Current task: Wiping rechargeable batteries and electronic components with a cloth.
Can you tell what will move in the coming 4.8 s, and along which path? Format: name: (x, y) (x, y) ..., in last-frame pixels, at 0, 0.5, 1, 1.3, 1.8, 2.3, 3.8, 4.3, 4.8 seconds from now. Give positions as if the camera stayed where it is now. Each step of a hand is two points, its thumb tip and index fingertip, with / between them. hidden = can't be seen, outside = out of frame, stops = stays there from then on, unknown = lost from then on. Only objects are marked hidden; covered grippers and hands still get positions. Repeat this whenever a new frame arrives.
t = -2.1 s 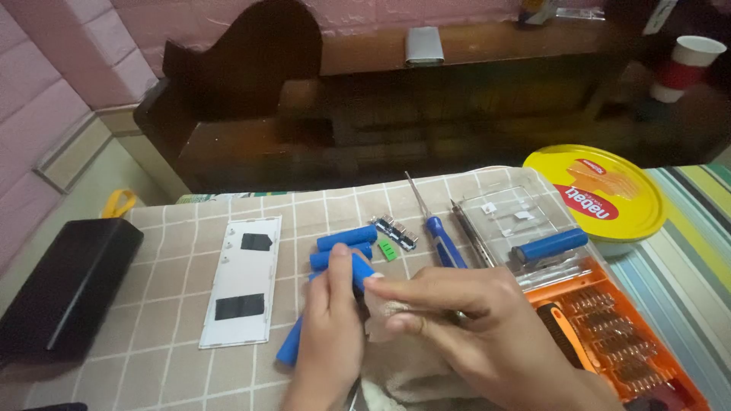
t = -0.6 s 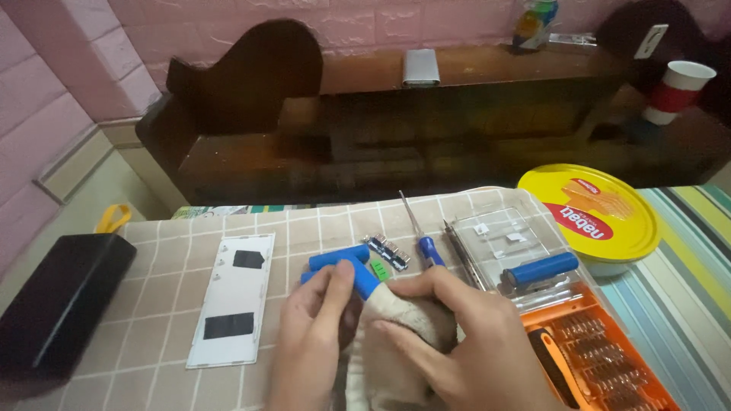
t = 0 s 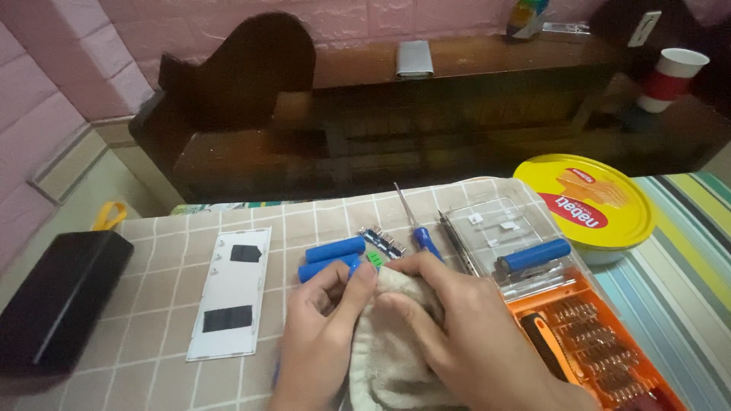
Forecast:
blue cylindrical battery: (356, 267) (364, 280) (380, 283) (377, 289) (357, 274) (355, 285) hidden (356, 265) (362, 266)
cream cloth: (394, 348) (391, 357) (395, 360) (398, 366) (396, 354) (397, 355) (398, 348) stops
left hand: (366, 265)/(382, 301) (377, 278)/(386, 307) (375, 279)/(386, 288) (401, 293)/(403, 288) (384, 280)/(377, 274) (396, 296)/(369, 283) (355, 280)/(370, 295) (356, 269)/(372, 297) (387, 280)/(381, 272)
right hand: (386, 305)/(388, 278) (390, 321)/(380, 280) (388, 327)/(392, 292) (390, 329)/(388, 287) (394, 304)/(390, 268) (404, 308)/(378, 269) (389, 310)/(378, 268) (386, 317)/(380, 270) (409, 309)/(372, 258)

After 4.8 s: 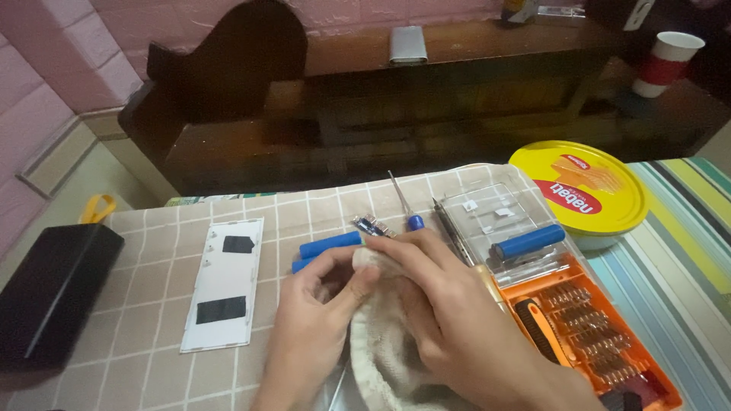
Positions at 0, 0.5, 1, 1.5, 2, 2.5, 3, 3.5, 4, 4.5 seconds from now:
blue cylindrical battery: (354, 256) (360, 257) (366, 259) (371, 264) (373, 266) (375, 270) (366, 261) (364, 261) hidden hidden
cream cloth: (386, 339) (396, 349) (396, 348) (400, 349) (404, 351) (405, 357) (401, 354) (397, 354) stops
left hand: (379, 270)/(374, 261) (397, 283)/(393, 271) (380, 271)/(378, 255) (378, 266)/(387, 285) (379, 266)/(386, 288) (400, 288)/(394, 255) (376, 261)/(390, 265) (379, 276)/(375, 253) (361, 256)/(372, 290) (350, 251)/(375, 291)
right hand: (401, 298)/(364, 247) (391, 300)/(384, 272) (397, 300)/(381, 257) (383, 300)/(382, 256) (381, 306)/(378, 265) (391, 308)/(394, 269) (381, 301)/(382, 255) (391, 294)/(387, 253) (374, 302)/(376, 256) (383, 310)/(378, 262)

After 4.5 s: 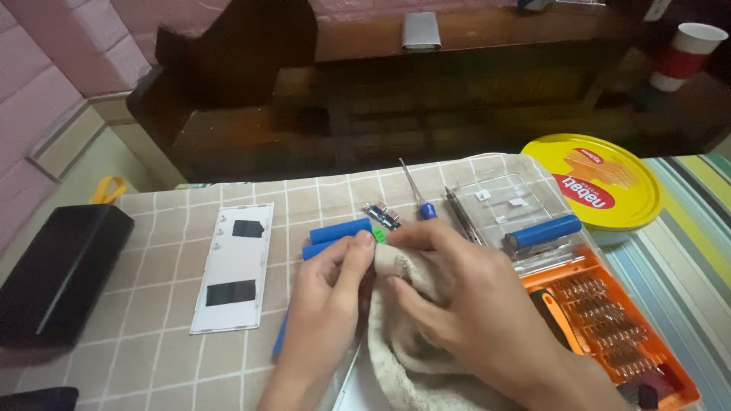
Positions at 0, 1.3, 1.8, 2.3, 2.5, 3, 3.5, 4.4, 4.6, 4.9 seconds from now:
blue cylindrical battery: hidden hidden (352, 247) (358, 235) (365, 232) (364, 231) (360, 233) (346, 244) (352, 244) (352, 246)
left hand: (363, 236)/(388, 277) (369, 250)/(392, 283) (320, 232)/(355, 246) (359, 237)/(383, 260) (379, 245)/(397, 261) (365, 247)/(397, 258) (366, 234)/(384, 251) (365, 251)/(361, 224) (366, 249)/(378, 228) (365, 243)/(371, 222)
right hand: (397, 295)/(392, 247) (392, 296)/(396, 254) (396, 308)/(385, 253) (395, 295)/(403, 257) (395, 295)/(410, 262) (409, 304)/(403, 276) (392, 303)/(396, 270) (389, 300)/(387, 253) (388, 309)/(396, 276) (391, 299)/(389, 286)

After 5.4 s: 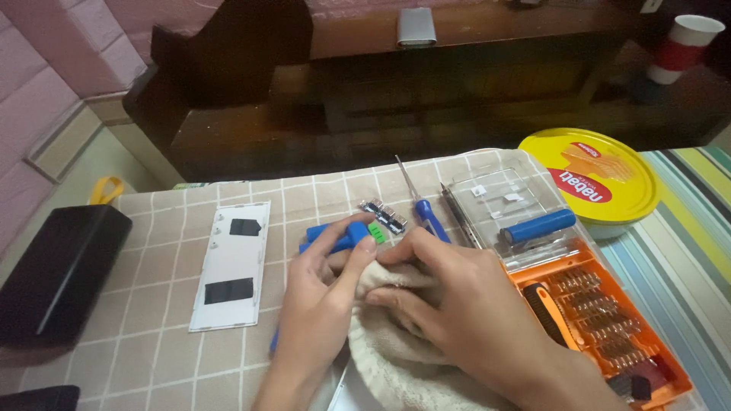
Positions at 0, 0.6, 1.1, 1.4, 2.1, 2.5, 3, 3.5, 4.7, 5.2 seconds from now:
blue cylindrical battery: (359, 235) (357, 243) (357, 245) (356, 246) (346, 250) (344, 260) (345, 262) (347, 253) (338, 245) (347, 245)
cream cloth: (395, 342) (402, 343) (399, 344) (399, 344) (395, 347) (398, 352) (396, 354) (397, 360) (391, 341) (407, 345)
left hand: (370, 243)/(376, 216) (362, 234)/(368, 211) (362, 238)/(370, 217) (358, 235)/(368, 213) (358, 240)/(368, 231) (350, 241)/(366, 240) (354, 247)/(367, 240) (361, 252)/(375, 245) (354, 241)/(370, 240) (332, 235)/(368, 230)
right hand: (381, 309)/(389, 272) (386, 290)/(382, 267) (382, 290)/(377, 269) (385, 292)/(378, 269) (384, 307)/(381, 287) (396, 299)/(371, 280) (394, 305)/(374, 289) (379, 323)/(380, 293) (384, 306)/(382, 277) (391, 276)/(387, 255)

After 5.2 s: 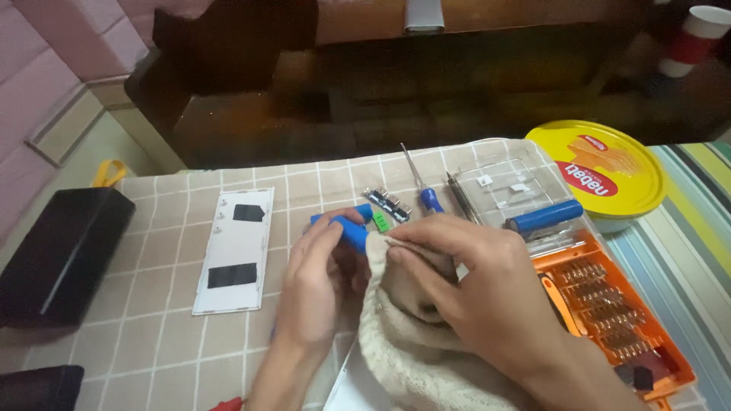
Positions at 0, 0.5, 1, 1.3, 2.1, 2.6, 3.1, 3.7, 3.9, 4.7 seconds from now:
blue cylindrical battery: (352, 233) (357, 234) (355, 235) (354, 236) (349, 233) (353, 236) (351, 245) (357, 249) stops
cream cloth: (411, 333) (413, 339) (411, 336) (410, 335) (402, 333) (407, 337) (411, 339) (402, 351) stops
left hand: (337, 222)/(373, 219) (335, 223)/(370, 217) (334, 223)/(372, 223) (333, 220)/(372, 222) (331, 226)/(367, 213) (335, 224)/(370, 224) (327, 226)/(365, 224) (342, 229)/(378, 244) stops
right hand: (396, 264)/(392, 243) (403, 262)/(394, 241) (398, 266)/(392, 241) (396, 273)/(383, 249) (393, 277)/(383, 248) (400, 278)/(380, 251) (409, 265)/(390, 241) (388, 301)/(357, 269) (393, 296)/(360, 268) (385, 290)/(377, 262)

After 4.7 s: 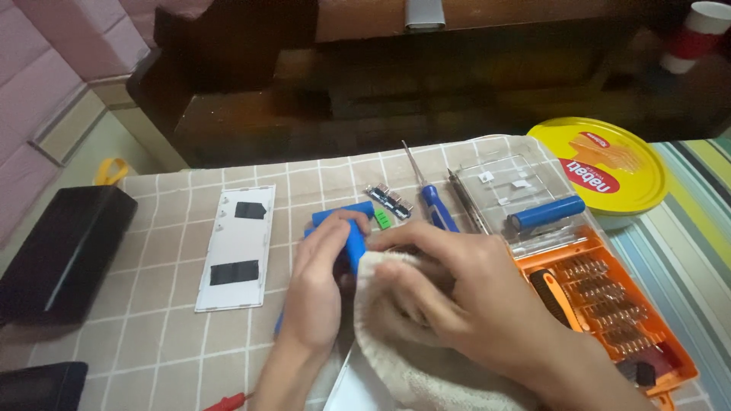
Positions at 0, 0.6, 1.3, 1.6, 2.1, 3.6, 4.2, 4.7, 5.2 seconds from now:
blue cylindrical battery: (355, 245) hidden hidden hidden (361, 252) (371, 238) (369, 219) (375, 219) (357, 223)
cream cloth: (407, 342) (414, 332) (427, 333) (425, 332) (420, 333) (425, 345) (423, 327) (417, 339) (411, 329)
left hand: (338, 220)/(379, 234) (370, 220)/(391, 263) (371, 238)/(394, 215) (379, 225)/(399, 234) (355, 215)/(376, 270) (359, 218)/(388, 268) (358, 216)/(386, 262) (372, 227)/(400, 243) (343, 219)/(347, 226)
right hand: (386, 283)/(378, 255) (383, 272)/(412, 236) (402, 241)/(409, 220) (391, 265)/(406, 241) (385, 268)/(395, 236) (380, 284)/(403, 277) (394, 253)/(397, 245) (372, 294)/(422, 292) (383, 269)/(393, 282)

